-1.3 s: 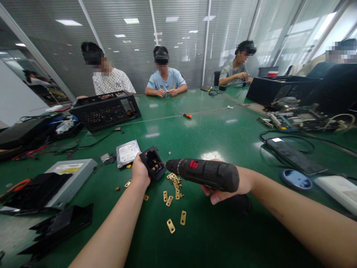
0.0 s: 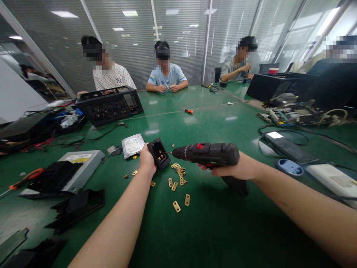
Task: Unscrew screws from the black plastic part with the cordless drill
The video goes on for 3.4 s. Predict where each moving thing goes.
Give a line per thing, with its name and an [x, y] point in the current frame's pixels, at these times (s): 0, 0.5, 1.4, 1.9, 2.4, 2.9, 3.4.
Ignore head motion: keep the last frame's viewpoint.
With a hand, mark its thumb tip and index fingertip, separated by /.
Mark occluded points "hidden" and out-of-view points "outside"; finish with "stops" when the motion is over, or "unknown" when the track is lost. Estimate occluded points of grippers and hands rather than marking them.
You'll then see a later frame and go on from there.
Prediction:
black cordless drill: [213, 154] [211, 159] [213, 155] [210, 158] [211, 157] [209, 162] [210, 160]
right hand: [213, 175]/[197, 161] [208, 179]/[192, 165] [211, 175]/[190, 162] [210, 178]/[197, 172] [210, 176]/[191, 167] [211, 180]/[198, 172] [211, 178]/[196, 172]

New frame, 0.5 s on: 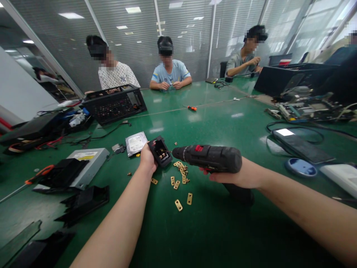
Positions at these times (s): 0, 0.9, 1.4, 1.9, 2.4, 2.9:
right hand: [210, 178]/[194, 163] [213, 175]/[191, 160] [212, 178]/[198, 171] [212, 176]/[193, 166] [213, 180]/[200, 171] [213, 178]/[197, 171]

